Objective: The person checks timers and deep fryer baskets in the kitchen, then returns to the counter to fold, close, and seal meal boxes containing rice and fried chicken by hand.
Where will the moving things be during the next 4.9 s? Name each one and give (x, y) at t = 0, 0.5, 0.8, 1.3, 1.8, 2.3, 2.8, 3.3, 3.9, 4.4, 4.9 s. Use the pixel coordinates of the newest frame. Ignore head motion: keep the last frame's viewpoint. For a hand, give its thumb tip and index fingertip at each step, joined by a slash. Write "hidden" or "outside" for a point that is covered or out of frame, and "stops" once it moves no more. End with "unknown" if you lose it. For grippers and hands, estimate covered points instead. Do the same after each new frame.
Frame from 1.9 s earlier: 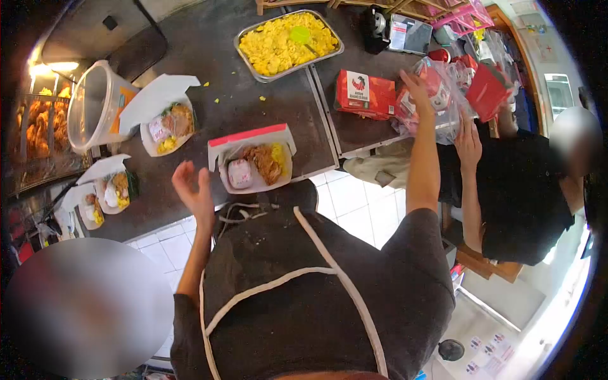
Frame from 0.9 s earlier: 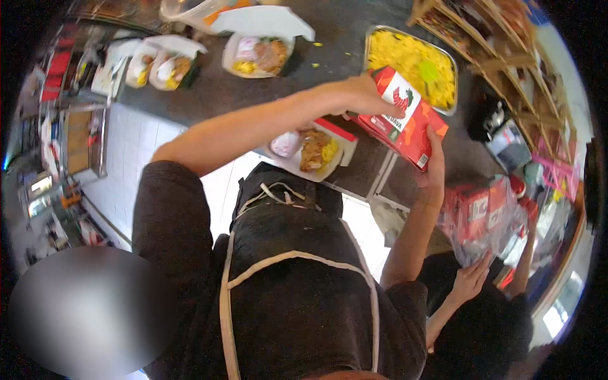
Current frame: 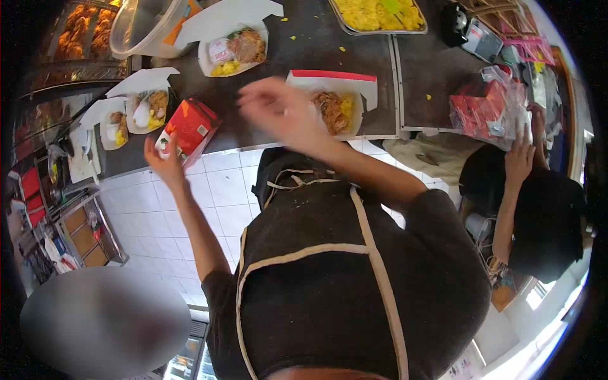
red cardboard meal box: (333, 104) (329, 113) (329, 109) (324, 109) (325, 102) (346, 85) (342, 85) (338, 86) (334, 87) (335, 86) (407, 70)
left hand: (181, 134)/(161, 132) (294, 133)/(305, 107) (314, 127)/(291, 93) (311, 124)/(292, 96) (318, 133)/(327, 109) (355, 105)/(354, 84) (341, 104)/(343, 82) (343, 106)/(347, 83) (336, 111)/(342, 89) (334, 111)/(337, 76) (403, 88)/(405, 55)
right hand: (251, 108)/(251, 89) (362, 138)/(363, 108) (347, 126)/(361, 94) (348, 127)/(354, 101) (360, 117)/(362, 114) (466, 35)/(466, 37) (457, 48)/(456, 49) (378, 104)/(376, 97) (341, 113)/(351, 117) (350, 91)/(384, 96) (424, 112)/(429, 114)

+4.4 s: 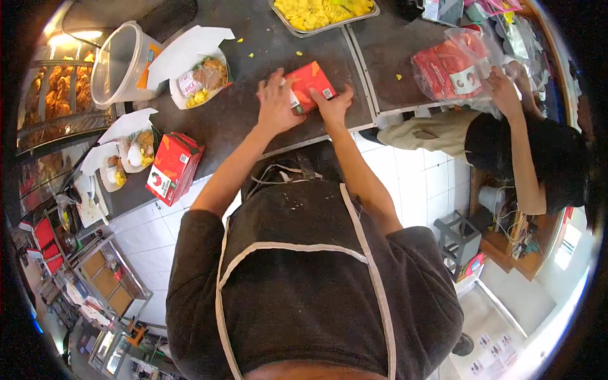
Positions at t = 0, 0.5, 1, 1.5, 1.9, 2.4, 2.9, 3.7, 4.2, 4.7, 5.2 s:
red cardboard meal box: (299, 90) (367, 56) (395, 41) (395, 41) (395, 41) hidden hidden hidden hidden hidden hidden
red cardboard meal box: (199, 75) (199, 75) (199, 75) (237, 87) (271, 102) (273, 104) (267, 109) (275, 114) (279, 118) (280, 107) (289, 87)
left hand: (300, 114)/(291, 80) (365, 74)/(357, 41) (284, 53)/(258, 38) (214, 107)/(205, 108) (235, 87)/(238, 85) (228, 76)/(226, 78) (237, 83)/(237, 77) (268, 133)/(243, 111) (267, 135)/(244, 120) (266, 135)/(262, 112) (291, 108)/(284, 87)
right hand: (311, 91)/(348, 86) (392, 92)/(401, 93) (312, 80)/(310, 77) (262, 71)/(270, 68) (289, 68)/(292, 67) (289, 56)/(286, 55) (267, 69)/(263, 72) (295, 127)/(298, 93) (303, 128)/(302, 103) (311, 117)/(314, 111) (342, 63)/(341, 59)

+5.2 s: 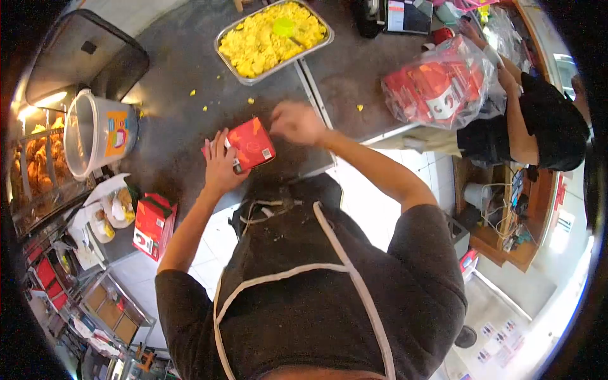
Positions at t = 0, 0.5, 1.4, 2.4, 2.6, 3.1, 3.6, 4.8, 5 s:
red cardboard meal box: (241, 147) (249, 127) (244, 129) (246, 137) (283, 124) (423, 119) (506, 108) (455, 97) (465, 106)
left hand: (246, 168)/(235, 149) (259, 147)/(244, 136) (257, 148)/(251, 116) (260, 155)/(239, 119) (291, 143)/(275, 104) (413, 139)/(435, 97) (464, 78)/(476, 74) (481, 134)/(483, 131) (473, 135)/(474, 130)
right hand: (289, 117)/(287, 112) (377, 15)/(377, 20) (330, 82)/(329, 83) (278, 158)/(267, 144) (336, 160)/(347, 145) (419, 144)/(425, 136) (526, 121)/(517, 107) (472, 105)/(479, 115) (480, 112)/(477, 121)

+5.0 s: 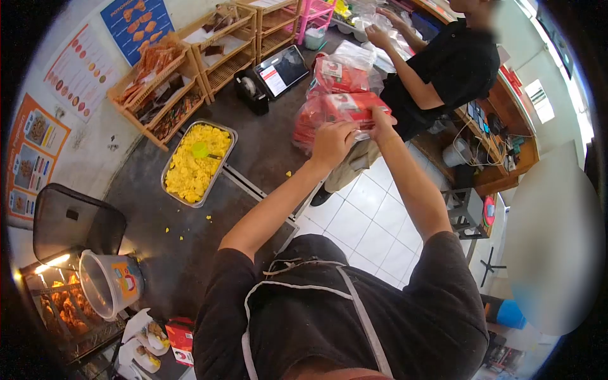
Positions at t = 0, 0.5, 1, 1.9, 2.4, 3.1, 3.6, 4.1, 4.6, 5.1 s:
red cardboard meal box: (181, 340) (181, 340) (181, 340) (193, 308) (243, 166) (256, 159) stops
red cardboard meal box: (152, 335) (152, 335) (152, 335) (152, 335) (152, 335) (152, 335) (154, 334) (180, 317) (185, 320) (180, 331)
left hand: (356, 132)/(356, 127) (343, 83)/(341, 77) (206, 302)/(200, 298) (191, 320)/(187, 311) (243, 185)/(223, 182) (154, 325)/(152, 323) (158, 351)/(151, 351) (174, 333)/(178, 331) (173, 336)/(166, 333) (152, 331)/(156, 327)
right hand: (366, 103)/(373, 110) (375, 87)/(376, 81) (223, 247)/(220, 247) (188, 299)/(192, 280) (248, 149)/(250, 145) (173, 255)/(174, 254) (161, 318)/(156, 314) (177, 295)/(182, 292) (192, 294)/(199, 293) (168, 311)/(168, 306)

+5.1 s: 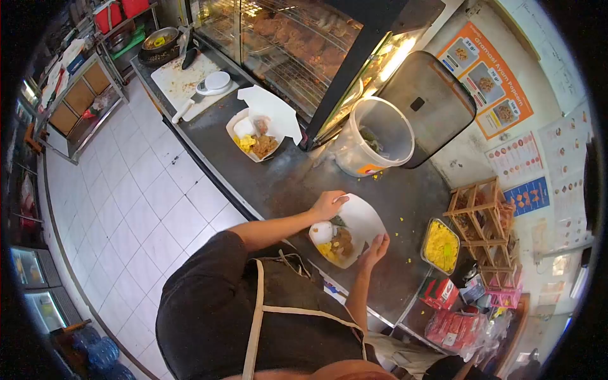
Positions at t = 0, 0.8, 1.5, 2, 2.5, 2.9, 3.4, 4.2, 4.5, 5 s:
red cardboard meal box: (342, 236) (354, 242) (353, 240) (346, 242) (341, 246) (339, 244) (341, 243) (338, 242) (340, 241) (353, 240)
left hand: (349, 201)/(345, 202) (367, 208)/(364, 201) (365, 201)/(366, 204) (367, 208)/(368, 207) (331, 211)/(346, 217) (325, 245)/(333, 220) (334, 236)/(334, 211) (316, 243)/(330, 231) (314, 241)/(331, 233) (327, 236)/(346, 234)
right hand: (379, 236)/(377, 233) (393, 240)/(395, 237) (389, 224)/(386, 231) (376, 224)/(376, 223) (370, 265)/(372, 249) (337, 267)/(359, 255) (349, 261)/(361, 253) (343, 266)/(352, 260) (349, 269)/(354, 265) (359, 267)/(365, 262)

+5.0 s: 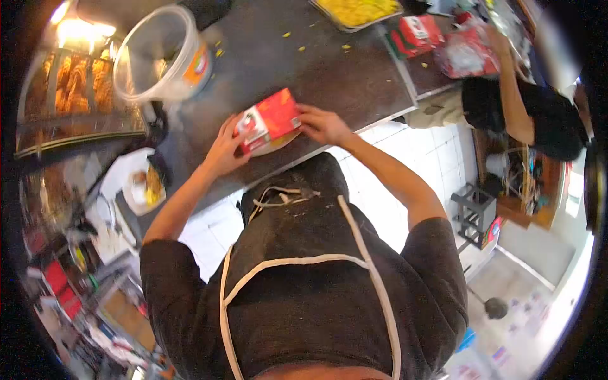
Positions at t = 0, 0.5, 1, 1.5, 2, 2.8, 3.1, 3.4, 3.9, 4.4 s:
red cardboard meal box: (267, 123) (278, 105) (287, 71) (289, 66) (280, 73) (303, 92) (297, 106) (297, 109) (298, 108) (325, 106)
left hand: (249, 154)/(254, 132) (287, 127)/(273, 115) (295, 91)/(273, 78) (294, 94)/(271, 76) (294, 92)/(265, 81) (294, 107)/(279, 92) (292, 115)/(283, 103) (295, 120)/(285, 105) (298, 125)/(286, 105) (322, 120)/(317, 83)
right hand: (304, 129)/(301, 119) (316, 105)/(315, 100) (430, 1)/(431, 3) (432, 10)/(431, 12) (427, 11)/(429, 14) (315, 105)/(314, 105) (295, 122)/(298, 120) (303, 123)/(309, 122) (305, 123)/(317, 123) (335, 129)/(327, 116)

